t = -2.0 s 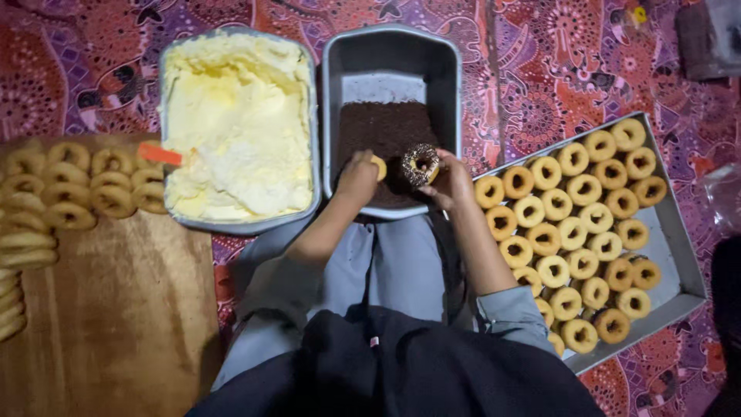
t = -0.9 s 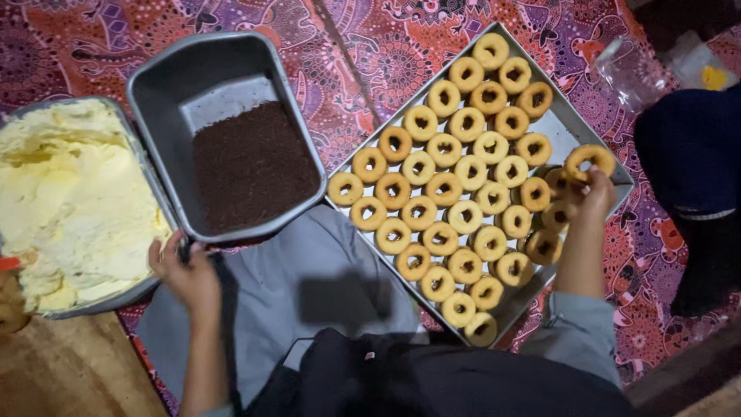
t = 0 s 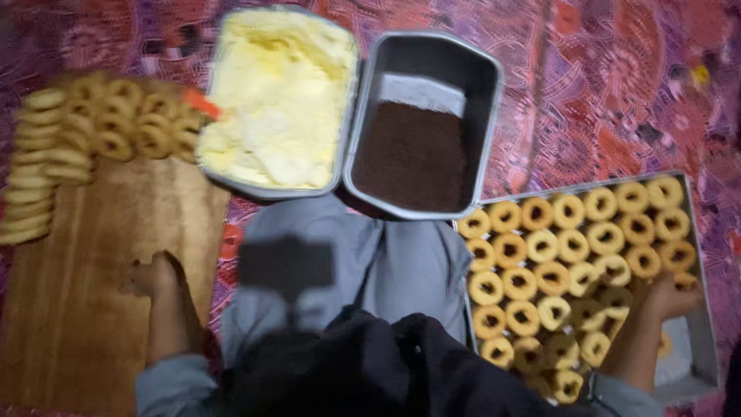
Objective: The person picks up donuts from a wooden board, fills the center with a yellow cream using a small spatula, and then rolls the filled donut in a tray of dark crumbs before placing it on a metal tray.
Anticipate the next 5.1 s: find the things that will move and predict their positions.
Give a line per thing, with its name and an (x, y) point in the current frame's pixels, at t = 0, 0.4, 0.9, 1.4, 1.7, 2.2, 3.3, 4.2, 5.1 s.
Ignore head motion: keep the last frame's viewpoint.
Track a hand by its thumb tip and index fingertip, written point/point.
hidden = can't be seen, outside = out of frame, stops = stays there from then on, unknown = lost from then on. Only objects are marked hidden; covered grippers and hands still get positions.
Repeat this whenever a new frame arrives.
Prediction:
ring donut: (685, 284) (653, 279) stops
ring donut: (23, 233) (16, 219) (154, 230) (246, 238) (244, 237) (240, 206) (240, 206) (395, 154) (648, 332)
ring donut: (25, 220) (25, 220) (155, 225) (285, 228) (228, 238) (218, 165) (163, 230) (437, 159) (683, 335)
left hand: (155, 251)/(128, 261) (33, 205)/(3, 233) (143, 225)/(138, 234) (239, 224)/(253, 212) (235, 218)/(252, 213) (221, 202)/(250, 193) (228, 202)/(256, 187) (395, 158)/(397, 151) (371, 177)/(365, 154)
right hand: (672, 260)/(715, 270) (583, 250)/(624, 246) (385, 208)/(382, 189) (309, 221)/(312, 204) (265, 244)/(256, 224) (274, 180)/(264, 165) (277, 224)/(257, 212) (457, 170)/(446, 159) (654, 329)/(661, 332)

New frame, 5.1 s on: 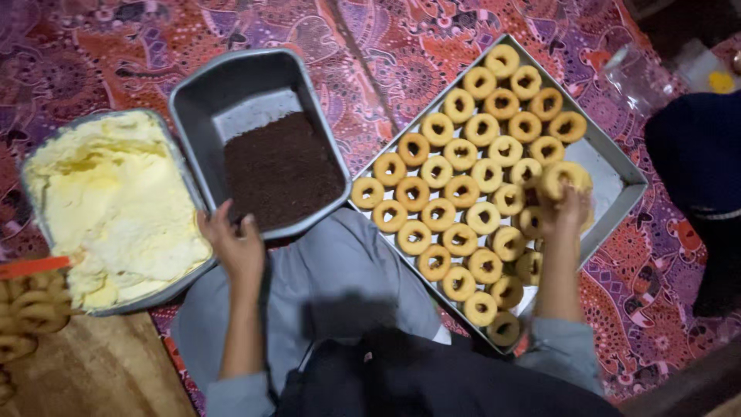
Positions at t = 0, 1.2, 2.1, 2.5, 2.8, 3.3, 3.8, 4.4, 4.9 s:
ring donut: (567, 181) (579, 219) (566, 193) stops
ring donut: (0, 331) (0, 331) (146, 339) (158, 343) (156, 324) (147, 323) (138, 325) (214, 244) (247, 185)
ring donut: outside outside (169, 312) (164, 330) (124, 283) (107, 337) (111, 320) (241, 202) (247, 177)
left hand: (248, 219)/(228, 205) (84, 377)/(57, 391) (146, 339)/(131, 334) (146, 339)/(155, 327) (139, 329)/(154, 305) (144, 326)/(155, 300) (136, 337)/(145, 311) (209, 248)/(219, 236) (240, 188)/(249, 186)
right hand: (564, 184)/(573, 181) (519, 178)/(537, 181) (197, 292)/(192, 279) (166, 347)/(147, 337) (138, 304)/(125, 297) (134, 324)/(115, 320) (150, 334)/(124, 335) (258, 208)/(256, 198) (279, 176)/(270, 162)

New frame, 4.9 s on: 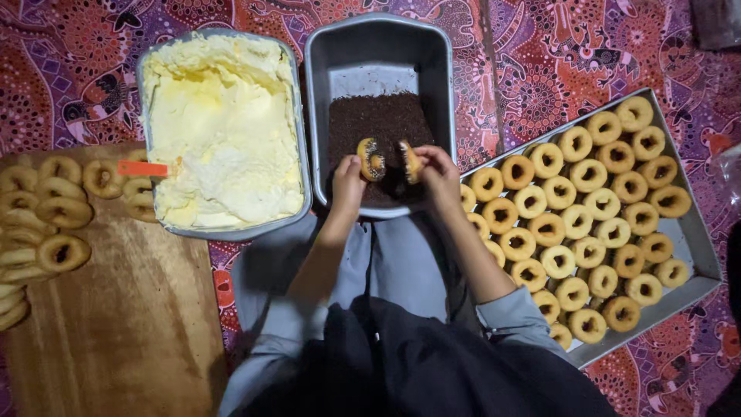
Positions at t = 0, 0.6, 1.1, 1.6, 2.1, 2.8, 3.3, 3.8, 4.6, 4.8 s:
ring donut: (370, 160) (495, 182) hidden hidden hidden hidden hidden hidden hidden hidden
ring donut: (409, 162) (507, 176) (710, 234) (686, 230) (676, 229) (664, 227) stops
ring donut: (142, 206) (142, 206) (142, 206) (142, 206) (142, 206) (188, 286) (216, 292) (184, 238) (171, 245) (184, 253)
ring donut: (139, 189) (139, 189) (139, 189) (139, 189) (139, 189) (197, 282) (206, 293) (142, 228) (152, 225) (182, 243)
left hand: (359, 159)/(365, 159) (395, 174)/(390, 164) (291, 218)/(288, 208) (233, 275)/(227, 268) (121, 238)/(95, 226) (189, 270)/(178, 280) (192, 278)/(224, 258) (165, 241)/(186, 219) (165, 252)/(173, 228) (178, 262)/(185, 237)
right hand: (419, 166)/(416, 149) (512, 185)/(510, 179) (705, 229)/(717, 225) (694, 235)/(705, 234) (649, 221)/(677, 209) (269, 299)/(255, 289) (232, 306)/(221, 287) (184, 239)/(171, 228) (196, 230)/(178, 218) (217, 257)/(197, 244)

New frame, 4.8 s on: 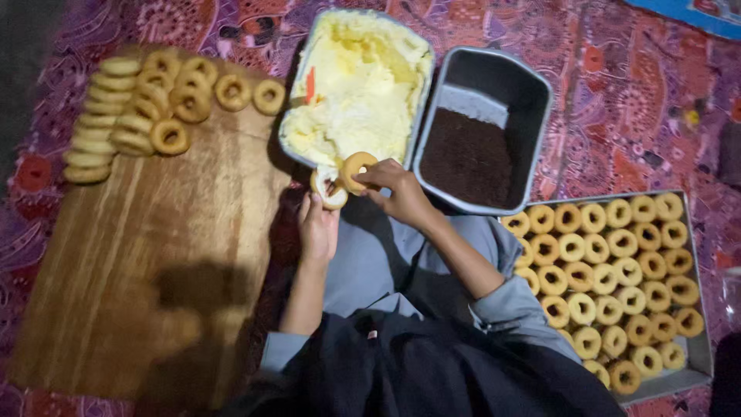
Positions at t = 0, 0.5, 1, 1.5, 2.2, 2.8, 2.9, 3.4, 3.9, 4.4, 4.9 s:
ring donut: (329, 188) (384, 187) (409, 192) (463, 168) (466, 178) (666, 314) (701, 351) hidden hidden hidden hidden
ring donut: (359, 173) (437, 179) (454, 194) (492, 171) (511, 162) (693, 317) (727, 349) (730, 342) (729, 341) (732, 331) hidden
left hand: (314, 195)/(323, 177) (376, 196)/(383, 182) (401, 201)/(411, 190) (465, 178)/(461, 173) (462, 175)/(471, 168) (397, 198)/(398, 192) (355, 207)/(351, 204) (331, 254)/(327, 261) (336, 250)/(337, 261) (339, 245)/(338, 252) (224, 185)/(207, 186)
right hand: (361, 199)/(353, 182) (433, 204)/(433, 187) (456, 213)/(456, 199) (489, 174)/(490, 170) (511, 188)/(514, 171) (680, 315)/(678, 313) (713, 350)/(717, 348) (720, 335)/(733, 340) (716, 331)/(724, 332) (719, 318)/outside (535, 230)/(563, 226)

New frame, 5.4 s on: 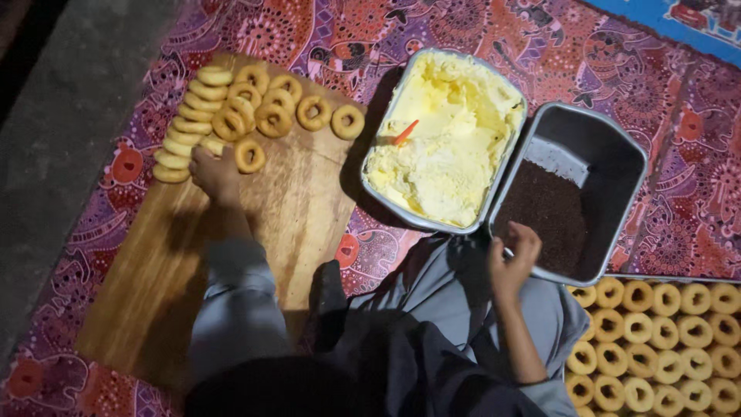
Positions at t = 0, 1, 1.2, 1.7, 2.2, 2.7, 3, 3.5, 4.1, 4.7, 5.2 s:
ring donut: (208, 152) (379, 245) (377, 228) (378, 211) (370, 200) (437, 214) (532, 201) (542, 206) (626, 292) hidden hidden
ring donut: (214, 142) (388, 237) (427, 162) (420, 153) (391, 201) (469, 219) (565, 219) (590, 208) (637, 304) (594, 302) (594, 302)
ring donut: (248, 156) (248, 156) (248, 156) (248, 156) (248, 156) (248, 156) (248, 156) (248, 156) (248, 156) (277, 146) (314, 161)
ring donut: (273, 120) (273, 120) (273, 120) (273, 120) (273, 120) (273, 120) (273, 120) (273, 120) (273, 120) (273, 120) (325, 161)
left hand: (230, 148)/(208, 153) (367, 227)/(378, 224) (354, 215)/(372, 214) (352, 207)/(371, 198) (358, 209)/(367, 197) (423, 220)/(432, 204) (529, 203)/(525, 198) (530, 203)/(543, 199) (475, 232)/(476, 219) (275, 146)/(259, 151) (321, 162)/(312, 159)
right hand: (498, 240)/(512, 226) (397, 268)/(392, 252) (415, 198)/(414, 183) (410, 188)/(408, 173) (401, 216)/(396, 202) (478, 237)/(478, 227) (558, 221)/(561, 218) (584, 232)/(592, 217) (633, 306)/(634, 299) (632, 299)/(669, 315) (465, 250)/(461, 234)

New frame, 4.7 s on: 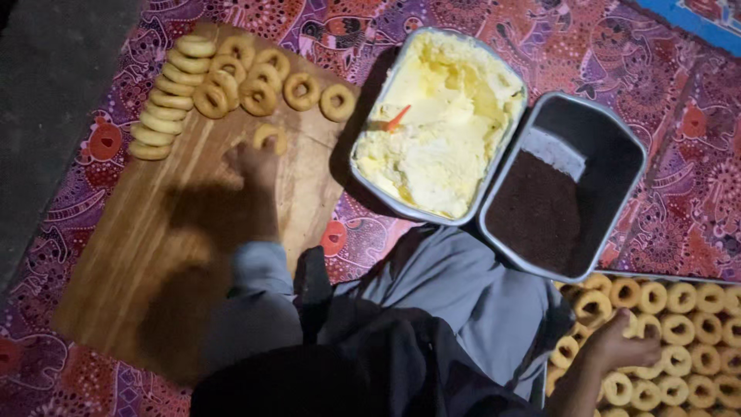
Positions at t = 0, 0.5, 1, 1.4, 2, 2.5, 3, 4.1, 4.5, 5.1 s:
ring donut: (270, 140) (311, 162) (358, 245) (355, 208) (352, 206) (382, 213) (501, 210) (630, 286) hidden hidden
ring donut: (258, 98) (318, 157) (394, 176) (391, 172) (385, 180) (416, 209) (538, 236) (647, 291) (620, 322) (603, 294)
ring donut: (301, 91) (301, 91) (301, 91) (301, 91) (301, 91) (301, 91) (301, 91) (301, 91) (301, 91) (285, 107)
ring donut: (337, 103) (337, 103) (337, 103) (337, 103) (337, 103) (337, 103) (337, 103) (337, 103) (337, 103) (320, 115)
left hand: (268, 138)/(250, 143) (315, 160)/(306, 155) (340, 224)/(352, 231) (329, 195)/(350, 192) (329, 198)/(345, 189) (357, 214)/(375, 197) (481, 213)/(486, 205) (539, 231)/(537, 216) (318, 193)/(318, 188) (318, 117)/(302, 104)
right hand: (624, 312)/(659, 329) (460, 258)/(458, 242) (387, 199)/(397, 181) (386, 199)/(386, 185) (384, 201)/(384, 189) (408, 227)/(413, 212) (522, 240)/(525, 234) (642, 298)/(635, 287) (629, 323)/(619, 322) (562, 241)/(569, 237)

